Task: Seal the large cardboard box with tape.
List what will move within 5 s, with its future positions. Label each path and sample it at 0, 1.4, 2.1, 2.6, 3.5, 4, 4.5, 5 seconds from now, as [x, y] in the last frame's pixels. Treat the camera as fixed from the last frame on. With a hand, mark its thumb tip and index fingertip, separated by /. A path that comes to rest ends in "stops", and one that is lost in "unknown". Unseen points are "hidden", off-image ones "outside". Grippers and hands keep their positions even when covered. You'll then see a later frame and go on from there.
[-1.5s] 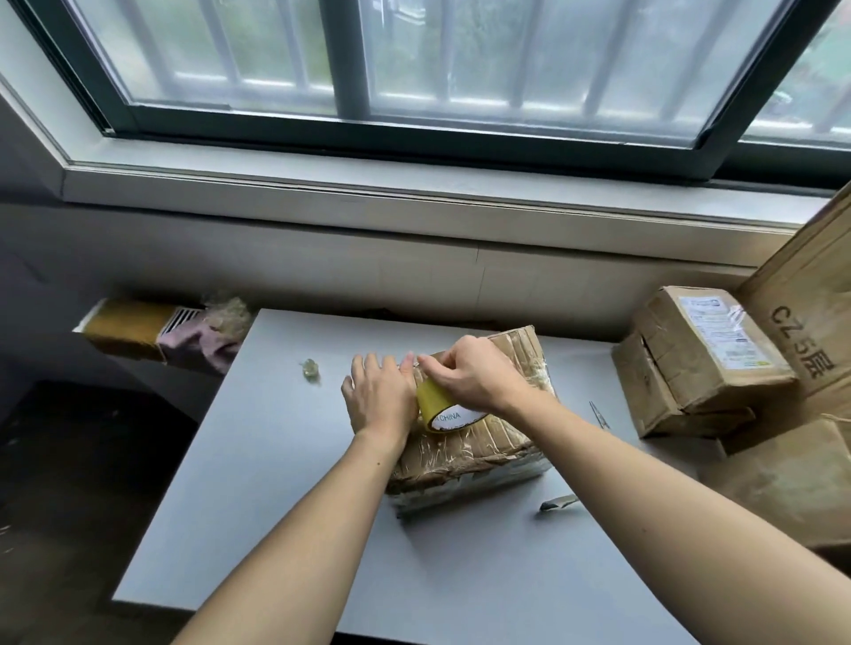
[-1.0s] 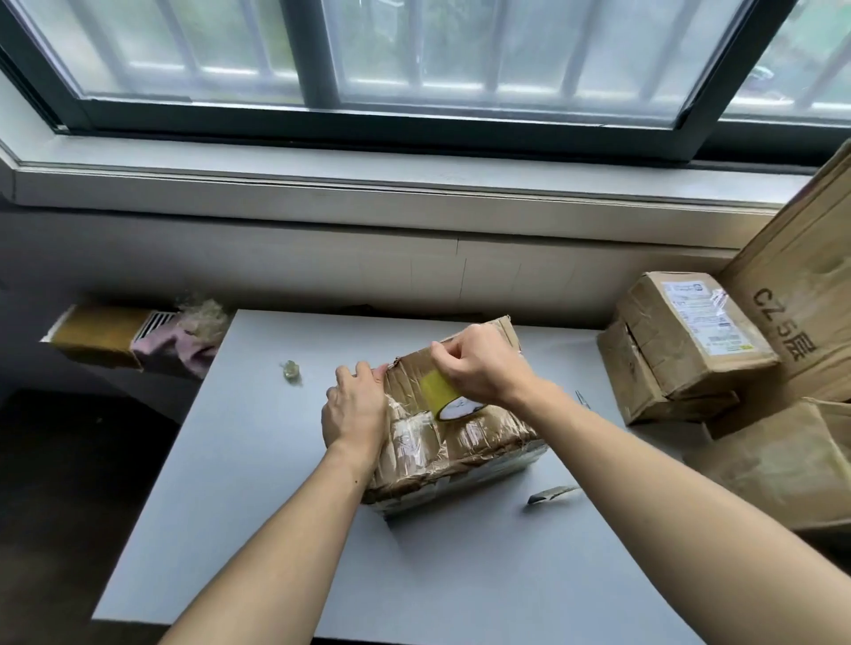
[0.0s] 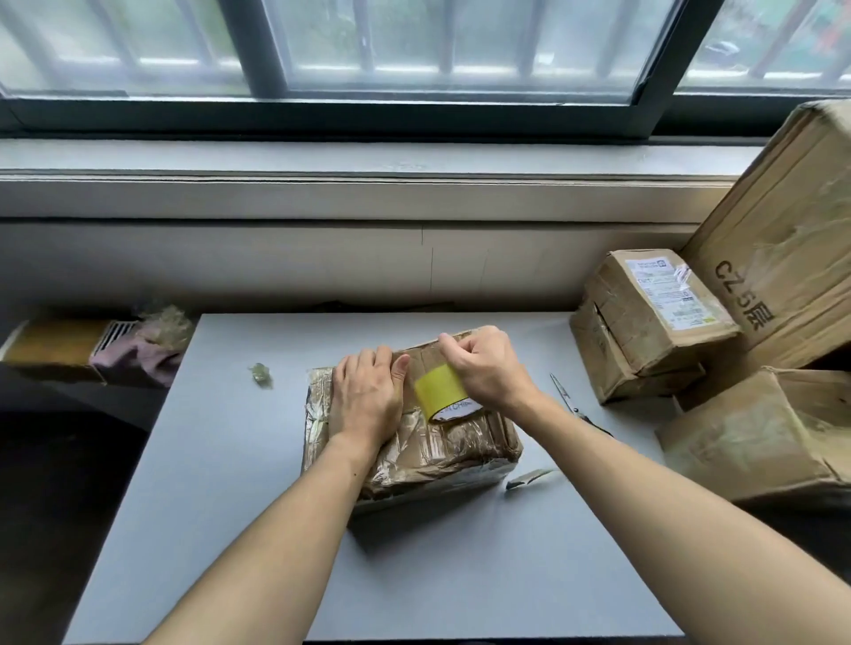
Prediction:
worn taped cardboard box: [412, 432] [410, 421] [419, 420] [386, 438] [374, 470] stops
yellow tape roll: [445, 392] [537, 385] [553, 387] [522, 418] [479, 450] stops
black-handled scissors: [574, 408] [574, 408] [574, 408] [574, 408] [574, 408] [671, 398] [667, 346] [632, 430]
torn strip of used tape: [529, 479] [529, 479] [529, 479] [529, 479] [529, 479] [529, 479] [554, 480] [563, 461]
left hand: [400, 354]/[389, 370] [482, 338]/[464, 324] [524, 336]/[503, 351] [493, 358]/[474, 380] [523, 379]/[508, 386] [539, 394]/[528, 401] [534, 324]/[526, 344] [527, 339]/[511, 369]
right hand: [441, 335]/[478, 364] [542, 342]/[578, 368] [558, 334]/[596, 369] [514, 372]/[553, 411] [554, 404]/[551, 409] [582, 405]/[584, 398] [533, 344]/[532, 340] [512, 410]/[503, 395]

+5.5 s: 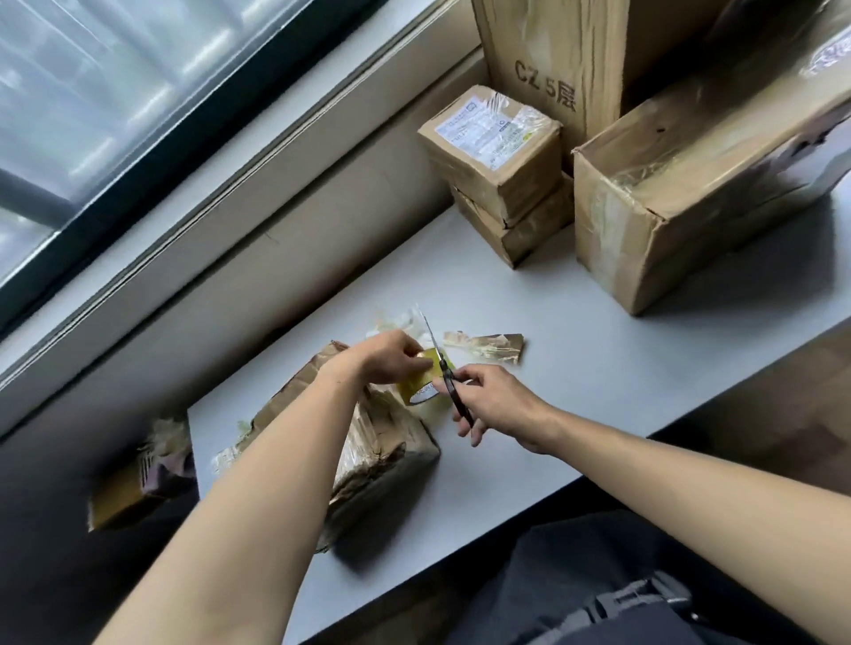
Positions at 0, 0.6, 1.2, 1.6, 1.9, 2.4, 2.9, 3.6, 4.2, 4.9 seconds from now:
worn taped cardboard box: [348, 446] [348, 446] [348, 446] [348, 446] [348, 446] [348, 446] [348, 446] [348, 446] [324, 448] [324, 436]
yellow tape roll: [420, 376] [420, 326] [421, 322] [420, 322] [419, 317] [413, 286] [439, 293] [447, 302] stops
black-handled scissors: [447, 375] [419, 445] [409, 412] [406, 402] [411, 397] [457, 362] [505, 306] stops
left hand: [428, 359]/[412, 374] [392, 332]/[397, 342] [391, 325]/[396, 335] [392, 323]/[393, 337] [390, 319]/[395, 332] [393, 298]/[403, 294] [423, 307]/[434, 301] [404, 315]/[411, 317] [306, 388]/[281, 392] [287, 428]/[222, 408]
right hand: [432, 381]/[436, 392] [413, 447]/[428, 450] [396, 415]/[416, 428] [394, 413]/[409, 424] [403, 414]/[413, 421] [467, 383]/[473, 388] [533, 316]/[524, 316] [441, 321]/[450, 337] [331, 399]/[346, 377] [338, 378]/[363, 394]

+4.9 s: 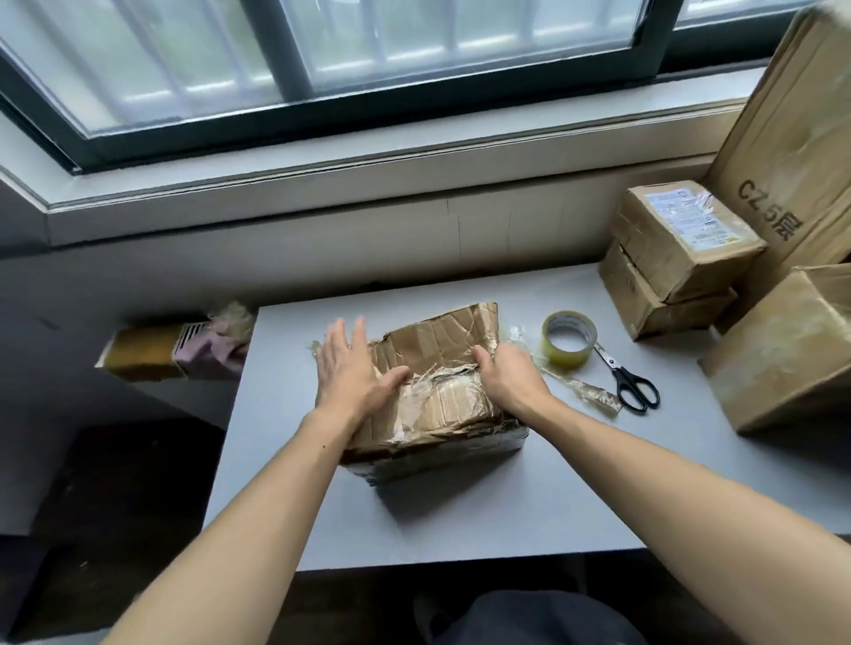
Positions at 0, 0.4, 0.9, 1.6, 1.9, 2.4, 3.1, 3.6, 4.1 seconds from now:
worn taped cardboard box: [428, 390] [443, 373] [442, 376] [441, 375] [443, 376] [443, 377] [436, 373] [409, 313] [396, 307]
left hand: [406, 365]/[354, 317] [419, 363]/[351, 376] [367, 349]/[359, 382] [444, 370]/[357, 368] [396, 360]/[358, 364] [371, 345]/[369, 384] [398, 349]/[384, 350] [329, 295]/[330, 325] [342, 338]/[324, 338]
right hand: [480, 345]/[492, 371] [462, 357]/[520, 356] [497, 330]/[513, 363] [459, 355]/[506, 335] [493, 338]/[513, 346] [511, 326]/[526, 356] [469, 345]/[487, 327] [473, 319]/[481, 298] [467, 319]/[456, 311]

